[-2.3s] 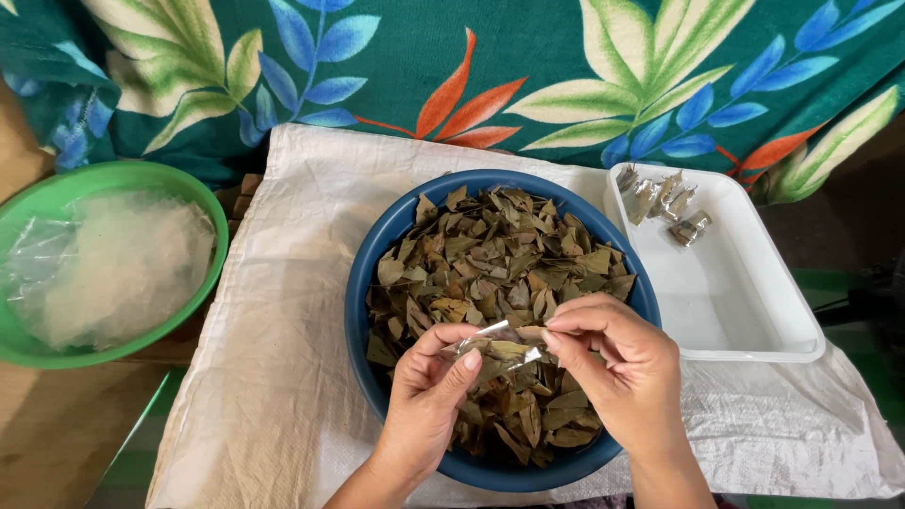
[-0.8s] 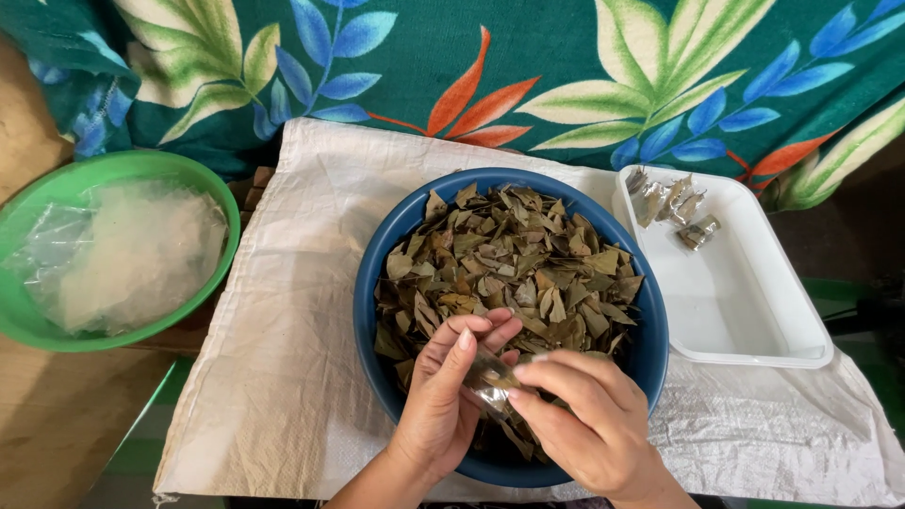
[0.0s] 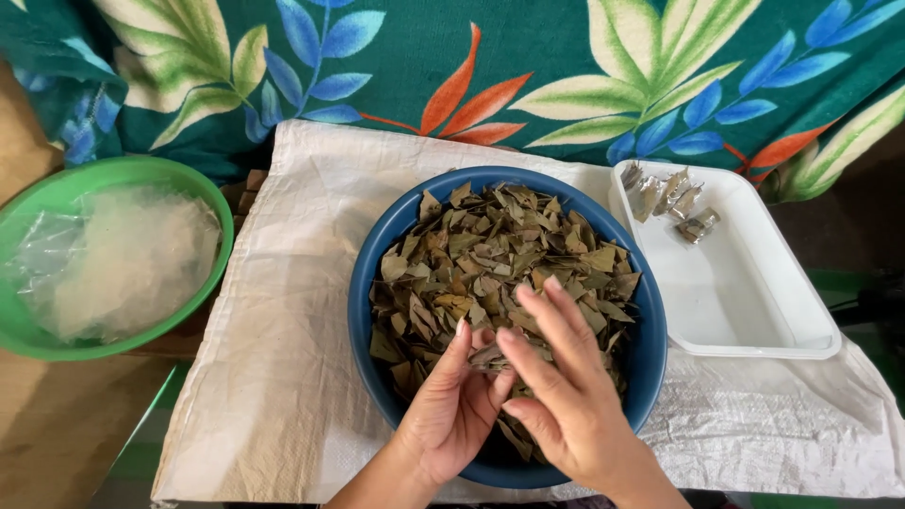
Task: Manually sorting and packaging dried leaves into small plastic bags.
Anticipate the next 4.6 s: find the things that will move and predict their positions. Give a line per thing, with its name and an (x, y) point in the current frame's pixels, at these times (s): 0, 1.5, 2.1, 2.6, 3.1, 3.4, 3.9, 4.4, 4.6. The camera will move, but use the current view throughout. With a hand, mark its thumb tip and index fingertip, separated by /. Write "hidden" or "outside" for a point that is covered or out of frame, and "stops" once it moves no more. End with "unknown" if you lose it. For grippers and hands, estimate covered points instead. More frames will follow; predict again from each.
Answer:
small clear plastic bag: (489, 359) (521, 382) (511, 389) (423, 329) (432, 338) (476, 350) (489, 354) (496, 361) (497, 364)
pale green dried leaf: hidden hidden hidden hidden hidden (545, 287) (537, 328) (516, 347) (513, 354)
left hand: (464, 322)/(494, 333) (530, 395)/(544, 399) (511, 395)/(530, 393) (418, 336)/(438, 327) (432, 345)/(449, 334) (478, 362)/(498, 346) (504, 372)/(510, 351) (514, 377)/(512, 361) (508, 377)/(517, 360)
right hand: (506, 405)/(504, 332) (542, 382)/(546, 343) (571, 364)/(554, 351) (534, 321)/(516, 312) (484, 285)/(480, 283) (550, 284)/(555, 288) (547, 328)/(550, 315) (532, 340)/(534, 337) (526, 344)/(537, 331)

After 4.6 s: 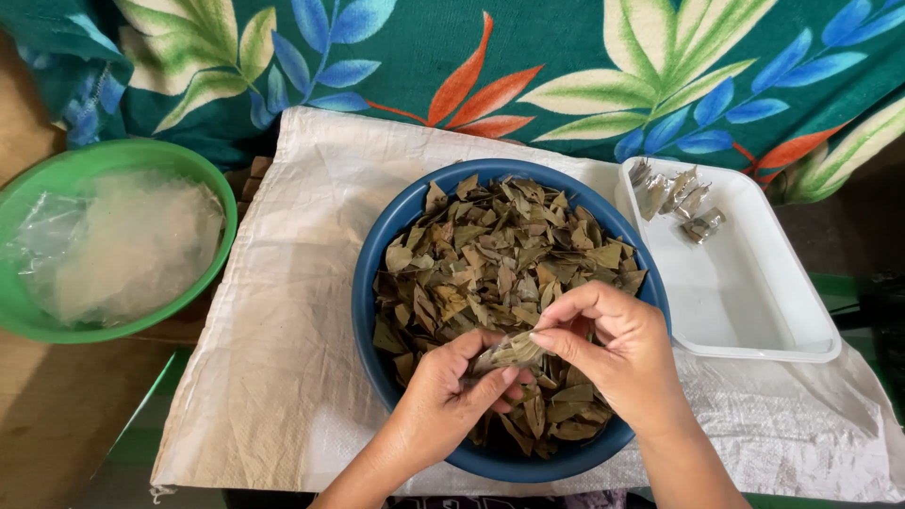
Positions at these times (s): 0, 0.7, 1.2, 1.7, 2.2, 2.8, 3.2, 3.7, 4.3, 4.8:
small clear plastic bag: (503, 358) (520, 367) (518, 374) (517, 380) (524, 389) (518, 394) (521, 363) (601, 324) (650, 196) (648, 183)
left hand: (514, 371)/(523, 354) (505, 369)/(535, 364) (498, 387)/(535, 339) (500, 361)/(538, 368) (517, 370)/(549, 383) (532, 398)/(557, 356) (526, 378)/(536, 366) (544, 391)/(547, 336) (479, 358)/(487, 322) (479, 357)/(486, 318)
right hand: (533, 338)/(545, 325) (533, 343)/(530, 338) (534, 341)/(536, 342) (530, 354)/(531, 351) (518, 380)/(502, 345) (505, 382)/(469, 343) (520, 367)/(522, 348) (613, 335)/(615, 340) (657, 202)/(650, 199) (643, 185)/(645, 163)

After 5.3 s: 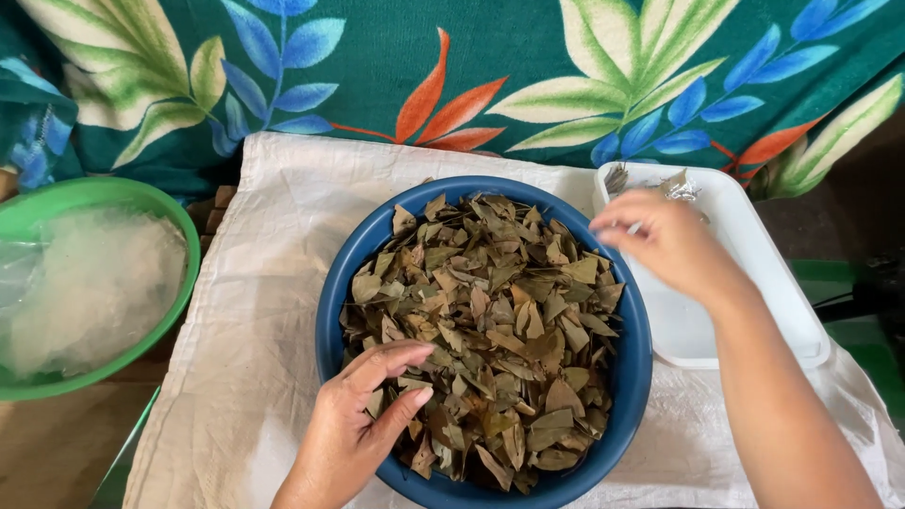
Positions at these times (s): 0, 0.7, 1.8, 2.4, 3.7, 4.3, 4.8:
small clear plastic bag: hidden hidden hidden hidden hidden (103, 197) (484, 347)
yellow-brown dried leaf: hidden (519, 326) (527, 388) (500, 404) (549, 411) (541, 394) (565, 352)
left hand: (427, 389)/(433, 345) (436, 399)/(442, 353) (511, 400)/(511, 393) (491, 418)/(491, 398) (99, 223)/(28, 247) (65, 221)/(91, 210) (480, 346)/(471, 363)
right hand: (601, 237)/(589, 229) (527, 358)/(516, 344) (529, 390)/(530, 354) (504, 411)/(506, 412) (541, 409)/(537, 406) (559, 401)/(553, 396) (580, 358)/(582, 346)

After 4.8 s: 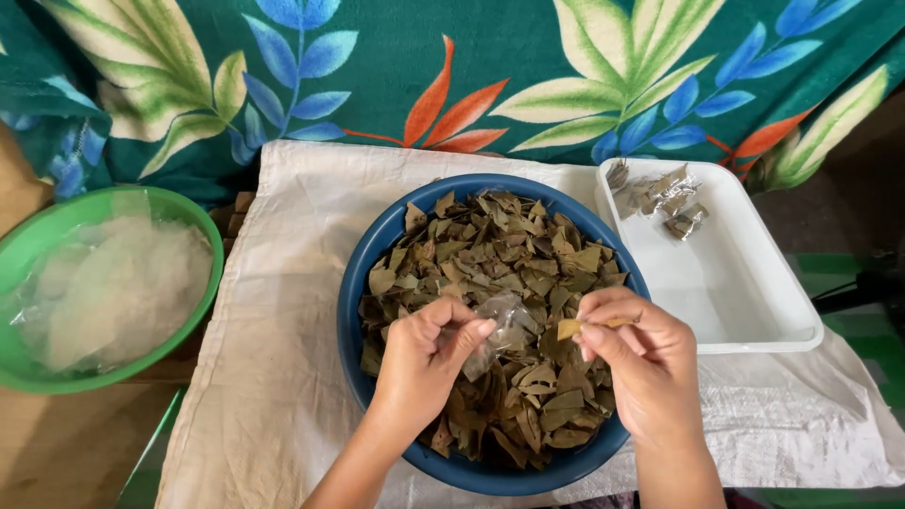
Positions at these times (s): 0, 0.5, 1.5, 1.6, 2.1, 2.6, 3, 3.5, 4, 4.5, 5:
small clear plastic bag: (495, 328) (507, 349) (511, 361) (510, 362) (509, 359) (521, 356) (521, 371) (511, 351) (428, 328) (448, 321) (473, 331)
yellow-brown dried leaf: (571, 328) (555, 326) (561, 331) (565, 333) (549, 356) (526, 362) (510, 371) (462, 353) (421, 338) (444, 337) (468, 342)
left hand: (491, 327)/(483, 344) (503, 353)/(497, 359) (509, 365)/(503, 362) (507, 364)/(502, 361) (510, 362)/(505, 354) (521, 376)/(516, 310) (531, 387)/(508, 291) (505, 360)/(525, 343) (395, 333)/(417, 323) (429, 332)/(445, 316) (452, 341)/(465, 322)
right hand: (585, 334)/(587, 321) (563, 331)/(568, 318) (575, 338)/(575, 326) (579, 339)/(582, 328) (560, 360)/(559, 349) (540, 362)/(543, 349) (524, 373)/(530, 371) (502, 364)/(493, 330) (552, 352)/(532, 331) (526, 295)/(509, 272) (536, 324)/(529, 318)

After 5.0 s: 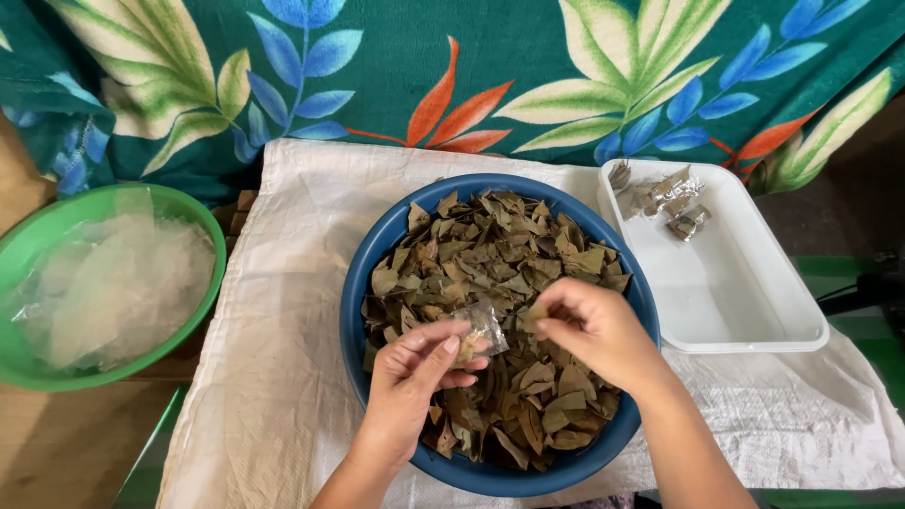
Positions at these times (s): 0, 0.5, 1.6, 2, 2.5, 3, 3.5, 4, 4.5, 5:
small clear plastic bag: (475, 334) (503, 352) (511, 362) (515, 364) (508, 400) (455, 332) (461, 335) (477, 347) (493, 356) (504, 360)
yellow-brown dried leaf: (470, 345) (492, 364) hidden hidden hidden hidden hidden hidden hidden hidden
pale green dried leaf: (534, 320) (550, 339) (512, 362) (511, 366) (502, 400) (447, 339) (451, 342) (462, 350) (475, 353) (486, 358)
olive dried leaf: hidden hidden hidden hidden hidden hidden hidden (549, 332) (550, 339) (525, 346)
left hand: (454, 344)/(467, 324) (480, 361)/(494, 339) (491, 362)/(514, 343) (503, 375)/(519, 346) (530, 423)/(518, 327) (430, 338)/(440, 341) (447, 341)/(453, 338) (464, 354)/(469, 345) (480, 363)/(487, 349) (491, 365)/(500, 352)
right hand: (537, 327)/(530, 321) (564, 337)/(566, 318) (528, 376)/(541, 370) (531, 373)/(541, 370) (524, 404)/(529, 358) (567, 343)/(555, 335) (511, 390)/(501, 387) (551, 333)/(546, 301) (559, 345)/(546, 316) (538, 347)/(547, 351)

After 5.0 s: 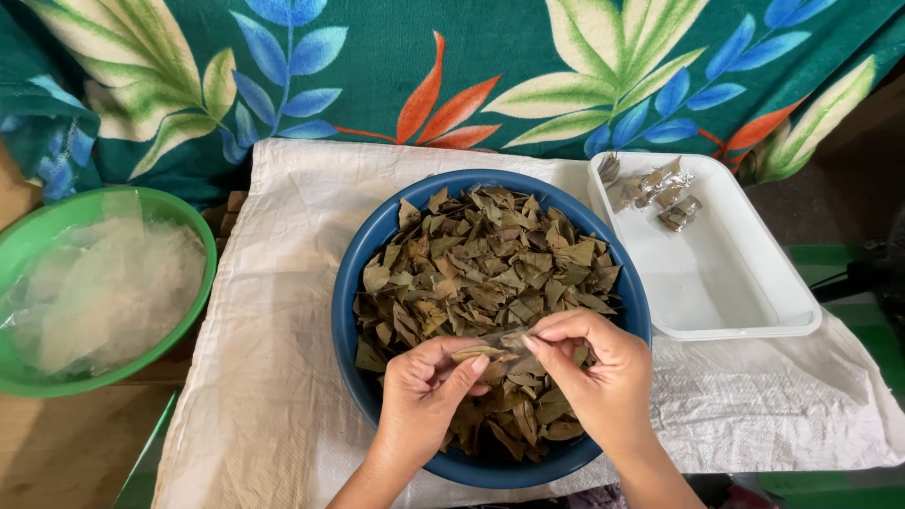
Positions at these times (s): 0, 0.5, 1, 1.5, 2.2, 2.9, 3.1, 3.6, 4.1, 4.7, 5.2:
small clear plastic bag: (495, 355) (488, 363) (485, 369) (492, 376) (469, 350) (474, 342) (478, 340) (492, 344) (500, 359) (511, 362) (504, 356)
olive dried leaf: (515, 341) (494, 357) hidden hidden hidden hidden hidden hidden hidden hidden hidden
tan dried leaf: hidden hidden hidden hidden hidden (564, 324) (563, 326) (573, 313) (551, 343) (535, 340) (531, 353)
left hand: (482, 361)/(491, 347) (492, 374)/(493, 343) (504, 383)/(504, 350) (514, 390)/(518, 358) (456, 355)/(465, 338) (467, 345)/(477, 335) (469, 345)/(479, 332) (471, 341)/(488, 330) (485, 356)/(501, 340) (492, 360)/(510, 347) (477, 352)/(496, 336)
right hand: (527, 342)/(536, 345) (511, 364)/(496, 361) (506, 372)/(516, 371) (503, 376)/(532, 377) (543, 344)/(529, 337) (558, 336)/(549, 288) (562, 332)/(555, 317) (581, 319)/(577, 313) (548, 352)/(540, 326) (556, 333)/(529, 324) (544, 348)/(556, 353)

